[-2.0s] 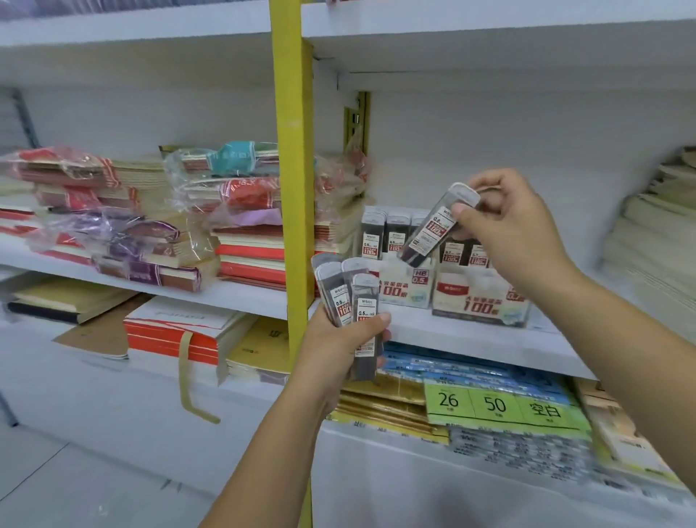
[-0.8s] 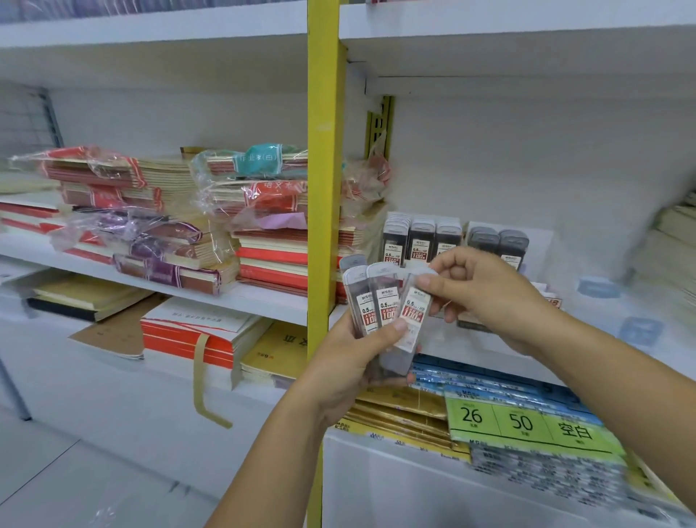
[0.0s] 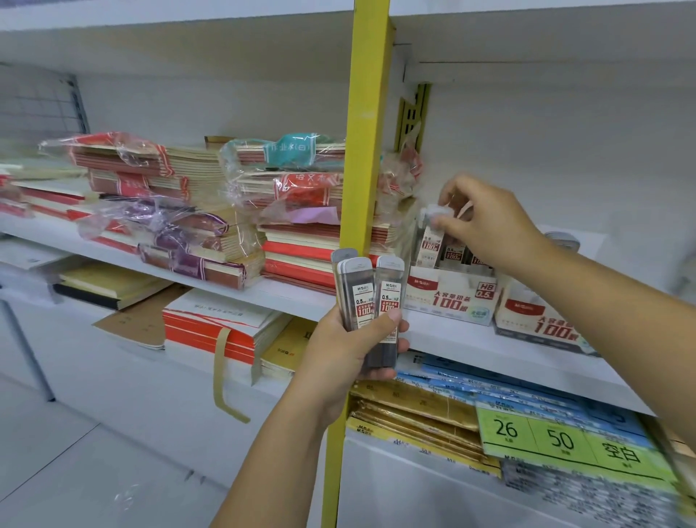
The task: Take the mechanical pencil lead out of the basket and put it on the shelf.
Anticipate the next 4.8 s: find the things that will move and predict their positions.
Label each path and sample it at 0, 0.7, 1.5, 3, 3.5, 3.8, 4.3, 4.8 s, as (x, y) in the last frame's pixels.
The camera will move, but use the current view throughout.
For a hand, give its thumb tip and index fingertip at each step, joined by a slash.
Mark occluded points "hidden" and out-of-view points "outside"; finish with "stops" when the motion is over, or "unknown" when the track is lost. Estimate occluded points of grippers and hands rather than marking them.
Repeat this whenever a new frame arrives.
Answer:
pencil lead case with white cap: (387, 308) (455, 324) (469, 226) (461, 247) (469, 247) (469, 247) hidden hidden
pencil lead case with white cap: (361, 297) (416, 307) (402, 302) (402, 302) (425, 303) (443, 311) (469, 230) (457, 248)
pencil lead case with white cap: hidden hidden (380, 297) (382, 295) (399, 298) (419, 299) (411, 296) (416, 296)
pencil lead case with gray cap: (341, 265) (393, 274) (361, 274) (369, 278) (382, 280) (405, 297) (389, 294) (392, 294)
left hand: (397, 308)/(390, 296) (447, 323)/(442, 310) (405, 311)/(406, 299) (411, 310)/(412, 294) (427, 313)/(428, 296) (439, 315)/(440, 298) (410, 300)/(414, 286) (417, 304)/(416, 289)
right hand: (428, 217)/(437, 206) (450, 288)/(445, 273) (463, 205)/(473, 186) (458, 232)/(462, 213) (461, 241)/(447, 225) (451, 276)/(445, 260) (474, 205)/(469, 189) (465, 229)/(464, 206)

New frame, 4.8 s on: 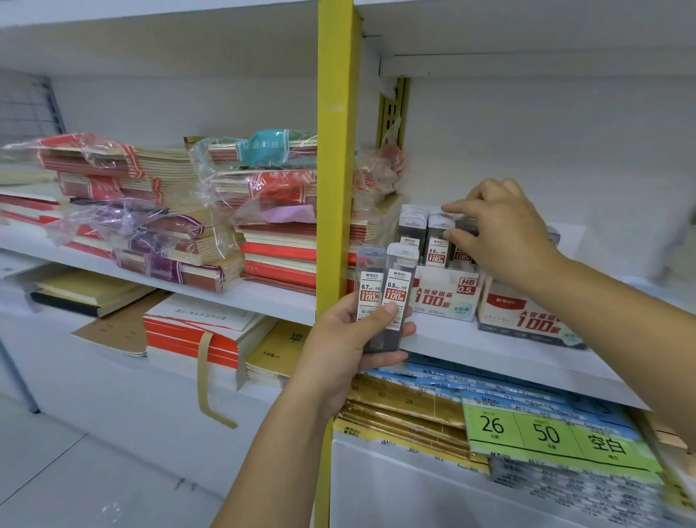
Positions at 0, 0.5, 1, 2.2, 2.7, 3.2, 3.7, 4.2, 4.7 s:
pencil lead case with white cap: (438, 244) (440, 223) hidden hidden hidden hidden hidden hidden hidden
pencil lead case with white cap: (396, 294) (418, 291) (443, 223) (440, 244) stops
pencil lead case with gray cap: (370, 292) (382, 295) (373, 295) (560, 236) (567, 239) (561, 258) (559, 251) stops
left hand: (395, 302)/(396, 287) (400, 298)/(407, 290) (377, 291)/(392, 288) (488, 295)/(477, 265) (501, 312)/(493, 264) (500, 313)/(494, 263) (496, 320)/(498, 265) outside outside
right hand: (445, 224)/(444, 200) (426, 257)/(420, 235) (446, 204)/(440, 179) (589, 210)/(604, 178) (575, 216)/(588, 195) (561, 226)/(567, 216) (573, 213)/(569, 199) outside outside

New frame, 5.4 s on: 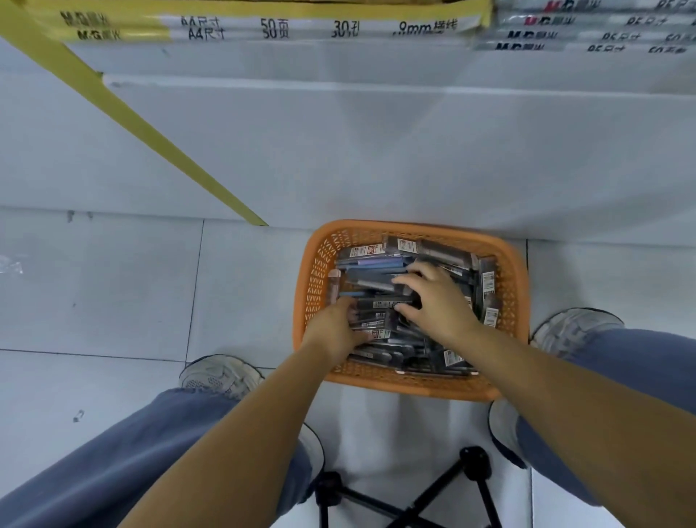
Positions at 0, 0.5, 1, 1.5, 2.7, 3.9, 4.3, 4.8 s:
pencil lead case with gray cap: hidden hidden (396, 290) (498, 250) hidden hidden hidden hidden
left hand: (370, 331)/(358, 306) (327, 322)/(325, 314) (326, 279)/(329, 270) (432, 236)/(450, 195) unknown
right hand: (395, 303)/(391, 277) (390, 302)/(383, 269) (416, 288)/(400, 271) (541, 249)/(529, 201) unknown

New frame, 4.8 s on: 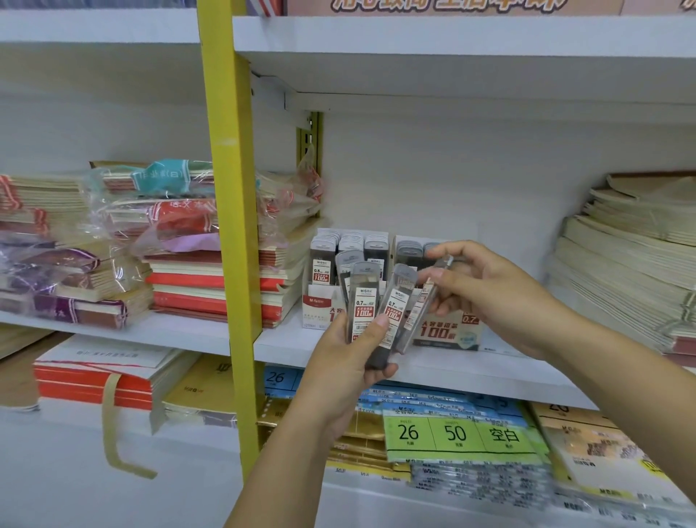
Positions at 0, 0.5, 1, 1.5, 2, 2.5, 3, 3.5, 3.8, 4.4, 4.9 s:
pencil lead case with gray cap: (421, 305) (470, 235) (459, 263) (459, 272) (461, 277) hidden hidden hidden hidden hidden hidden
pencil lead case with gray cap: (393, 314) (382, 308) (385, 306) (394, 311) (439, 258) (464, 260) (460, 274) stops
pencil lead case with gray cap: (363, 307) (351, 300) (354, 298) (363, 301) (370, 305) (365, 306) (372, 309) (417, 248) (417, 248) (406, 270) hidden
pencil lead case with gray cap: hidden hidden hidden hidden hidden hidden (355, 286) (356, 308) (345, 309) (361, 310) (420, 251)
pencil lead case with gray cap: hidden hidden hidden hidden hidden hidden hidden (340, 288) (328, 288) (342, 289) (361, 298)
left hand: (389, 319)/(387, 304) (375, 307)/(372, 290) (377, 307)/(374, 288) (387, 309)/(384, 295) (383, 305)/(391, 300) (375, 303)/(384, 297) (385, 310)/(388, 305) (359, 299)/(373, 300) (344, 296)/(357, 293) (357, 303)/(367, 298) (367, 307)/(382, 308)
right hand: (429, 273)/(423, 257) (483, 218)/(473, 188) (459, 239)/(459, 231) (457, 242)/(463, 238) (452, 232)/(457, 208) (461, 248)/(462, 232) (449, 246)/(446, 245) (435, 226)/(444, 219) (422, 230)/(426, 210) (413, 249)/(408, 228) (440, 219)/(445, 205)

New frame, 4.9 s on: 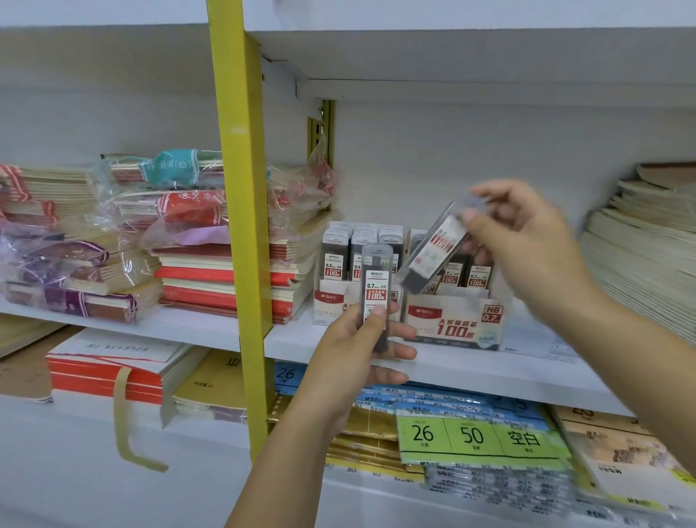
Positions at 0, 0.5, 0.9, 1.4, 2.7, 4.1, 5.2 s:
pencil lead case with gray cap: (439, 245) (429, 263) (420, 270) (425, 276) hidden hidden hidden
pencil lead case with gray cap: (375, 294) (369, 295) (372, 295) (388, 291) (432, 279) stops
left hand: (381, 303)/(398, 304) (373, 301)/(391, 301) (375, 301)/(391, 300) (389, 296)/(405, 299) (400, 504)/(407, 476) outside outside
right hand: (461, 210)/(467, 195) (434, 240)/(428, 225) (425, 248)/(421, 238) (413, 240)/(397, 227) (437, 466)/(420, 454) outside outside

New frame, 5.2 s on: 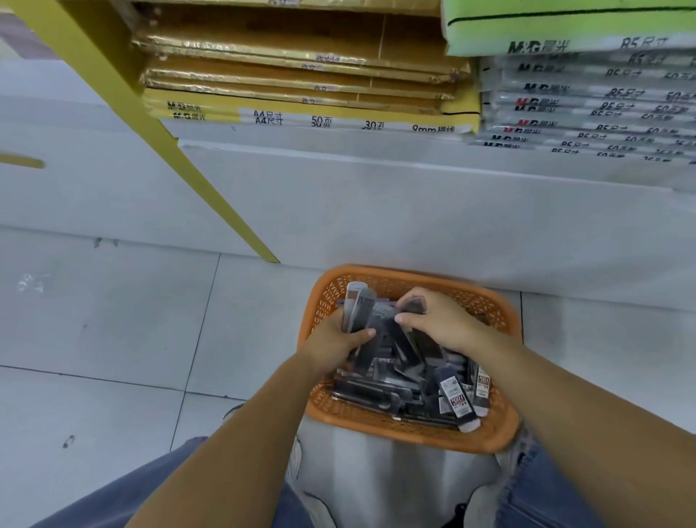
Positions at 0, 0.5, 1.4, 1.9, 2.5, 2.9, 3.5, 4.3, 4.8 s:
bunch of pencil lead cases: (360, 317) (341, 321) (446, 133) outside hidden hidden hidden hidden hidden
pencil lead case with gray cap: (422, 332) (430, 332) outside outside hidden hidden hidden hidden hidden
left hand: (375, 329)/(373, 315) (354, 321)/(352, 303) (597, 224)/(587, 163) unknown
right hand: (393, 316)/(395, 306) (408, 299)/(407, 287) (599, 98)/(604, 35) unknown

